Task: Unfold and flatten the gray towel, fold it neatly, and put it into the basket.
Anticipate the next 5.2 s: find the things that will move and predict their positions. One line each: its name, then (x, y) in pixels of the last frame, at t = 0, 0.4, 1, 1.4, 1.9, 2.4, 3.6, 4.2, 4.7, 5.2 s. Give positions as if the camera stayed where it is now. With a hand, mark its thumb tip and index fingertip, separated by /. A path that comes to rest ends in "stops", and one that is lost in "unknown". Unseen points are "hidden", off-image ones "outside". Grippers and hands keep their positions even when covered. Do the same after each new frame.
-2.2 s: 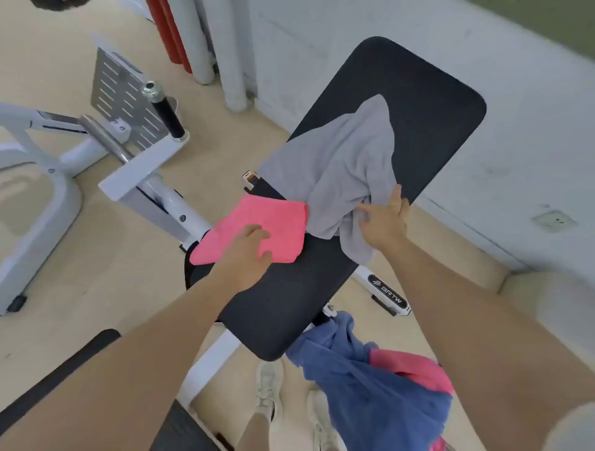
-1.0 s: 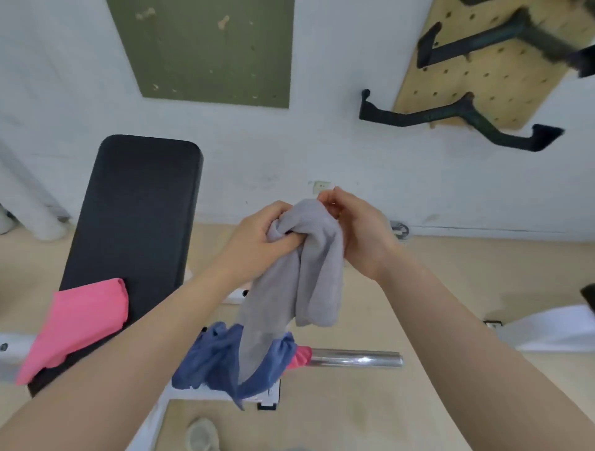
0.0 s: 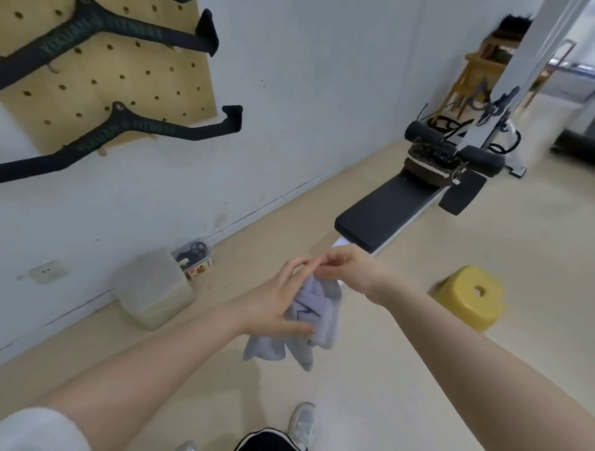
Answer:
gray towel: (305, 321) (374, 223) (446, 165) (436, 145) (420, 118) (406, 151) (406, 203) (401, 206) (401, 205) (395, 205)
left hand: (319, 328)/(324, 254) (368, 215)/(355, 221) (425, 173)/(414, 177) (401, 155)/(400, 158) (384, 118)/(384, 117) (391, 171)/(388, 169) (399, 226)/(397, 229) (389, 245)/(387, 243) (375, 231)/(370, 227) (361, 210)/(363, 213)
right hand: (315, 273)/(310, 275) (389, 195)/(386, 195) (472, 138)/(467, 137) (457, 126)/(453, 129) (432, 103)/(431, 105) (416, 149)/(418, 151) (408, 216)/(397, 209) (395, 227)/(384, 224) (386, 215)/(379, 215) (374, 213)/(363, 205)

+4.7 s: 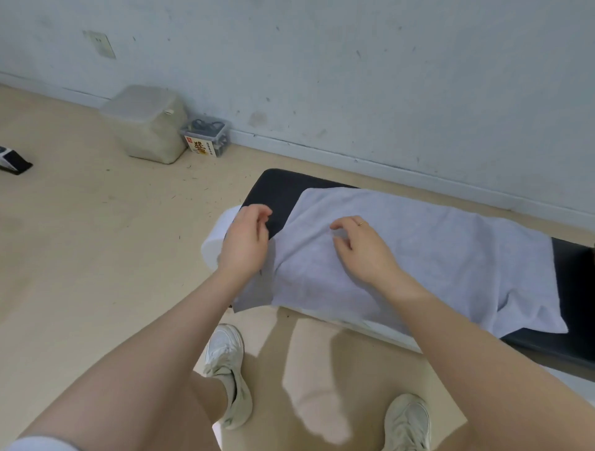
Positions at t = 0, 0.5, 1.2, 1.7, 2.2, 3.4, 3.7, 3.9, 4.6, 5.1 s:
gray towel: (409, 260) (413, 257) (396, 256) (381, 253) (366, 250) (360, 249) (366, 253) (373, 257) (380, 258) (371, 253)
left hand: (255, 222)/(265, 211) (328, 194)/(313, 195) (283, 196)/(280, 194) (287, 163)/(275, 151) (262, 170)/(259, 177) (451, 280)/(459, 263) (469, 309)/(463, 269) (472, 309)/(464, 267) (495, 298)/(467, 262) (491, 290)/(478, 250)
right hand: (337, 236)/(332, 225) (342, 221)/(337, 189) (338, 214)/(341, 193) (332, 204)/(343, 181) (301, 194)/(307, 172) (514, 306)/(504, 296) (526, 336)/(515, 314) (564, 379)/(548, 357) (511, 282)/(512, 256) (519, 272)/(539, 255)

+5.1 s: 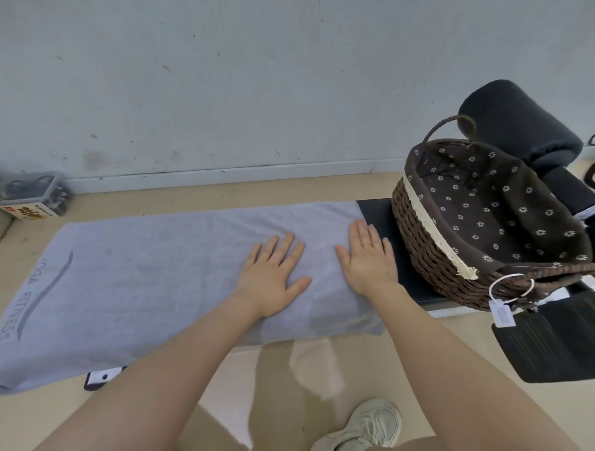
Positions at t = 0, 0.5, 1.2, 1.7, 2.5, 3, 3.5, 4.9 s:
gray towel: (200, 284) (191, 292) (185, 299) (142, 305) (110, 305) (114, 324) (147, 312) (171, 299)
left hand: (307, 278)/(302, 238) (311, 329)/(311, 287) (297, 337)/(309, 300) (113, 339)/(145, 308) outside (100, 295)/(86, 287) (162, 300)/(155, 276) (68, 207)/(73, 205)
right hand: (340, 244)/(354, 221) (390, 291)/(393, 280) (370, 311)/(370, 321) (164, 280)/(155, 274) (69, 328)/(72, 317) (129, 285)/(123, 270) (168, 306)/(150, 294) (221, 290)/(217, 292)

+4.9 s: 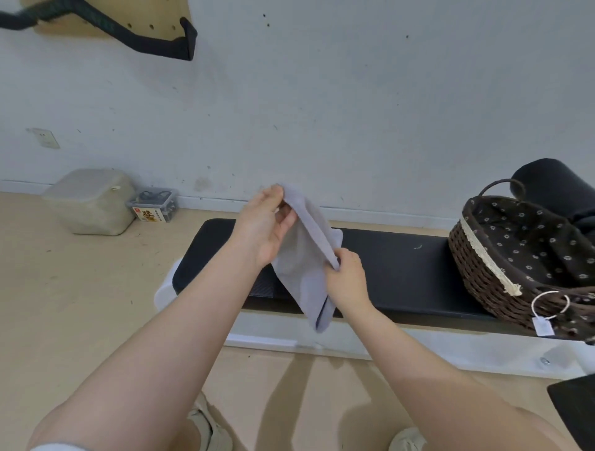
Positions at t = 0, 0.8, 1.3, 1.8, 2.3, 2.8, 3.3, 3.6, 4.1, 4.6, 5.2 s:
gray towel: (307, 256) (308, 256) (345, 239) (355, 144) (338, 234) (351, 276) (356, 262) (352, 255) (348, 261) stops
left hand: (280, 189)/(287, 187) (216, 156)/(216, 153) (229, 138)/(234, 135) (272, 84)/(278, 79) (260, 227)/(268, 234) (294, 279)/(276, 297) (297, 225)/(299, 235) (298, 214)/(297, 224) (294, 240)/(292, 251) (290, 246)/(279, 248) (347, 266)/(325, 236)
right hand: (329, 263)/(325, 264) (451, 212)/(440, 203) (486, 165)/(482, 145) (442, 113)/(446, 97) (414, 245)/(409, 247) (424, 286)/(416, 293) (435, 249)/(428, 253) (419, 231)/(414, 234) (411, 255)/(414, 266) (424, 263)/(429, 260) (373, 260)/(380, 242)

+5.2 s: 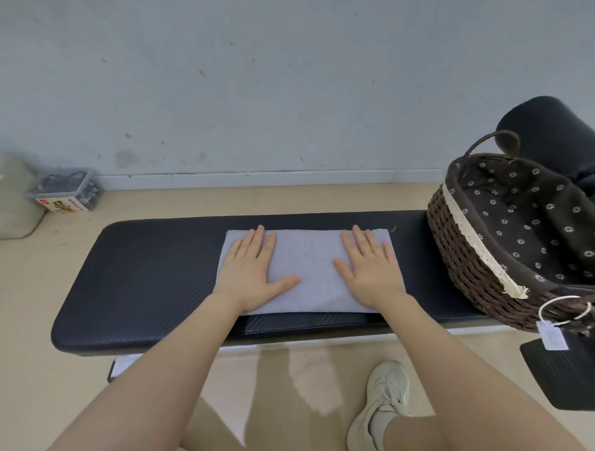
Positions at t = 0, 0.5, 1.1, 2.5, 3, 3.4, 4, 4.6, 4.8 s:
gray towel: (308, 270) (310, 270) (298, 268) (280, 266) (248, 268) (253, 269) (284, 280) (542, 186) (545, 181)
left hand: (301, 280)/(273, 230) (317, 269)/(303, 227) (319, 279)/(314, 236) (293, 284)/(270, 240) (222, 247)/(238, 245) (244, 235)/(233, 209) (261, 275)/(269, 252) (514, 188)/(477, 154) (514, 183)/(484, 160)
right hand: (337, 257)/(344, 229) (378, 258)/(393, 253) (332, 227)/(328, 223) (300, 258)/(306, 254) (232, 259)/(238, 256) (255, 253)/(252, 247) (310, 291)/(297, 259) (570, 162)/(545, 164) (568, 170)/(538, 172)

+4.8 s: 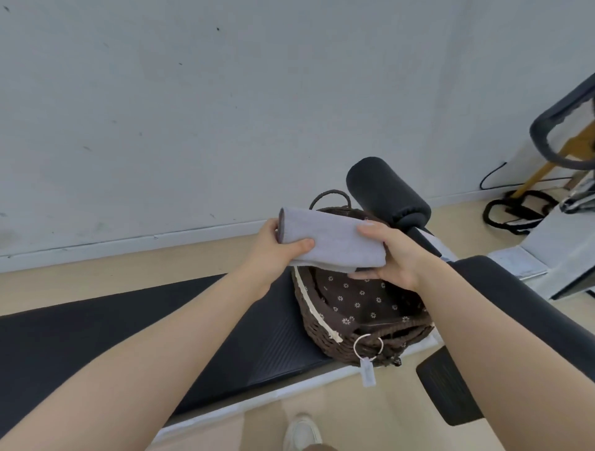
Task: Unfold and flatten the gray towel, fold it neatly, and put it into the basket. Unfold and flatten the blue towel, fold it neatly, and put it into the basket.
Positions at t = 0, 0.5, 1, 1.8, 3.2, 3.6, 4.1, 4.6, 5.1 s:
gray towel: (332, 239) (345, 258) (339, 253) (334, 251) hidden hidden hidden hidden hidden
left hand: (314, 242)/(297, 223) (323, 253)/(322, 236) (320, 258)/(320, 234) (318, 269)/(326, 257) unknown
right hand: (350, 227)/(346, 226) (362, 247)/(374, 237) (354, 271)/(352, 257) (367, 279)/(344, 247) unknown

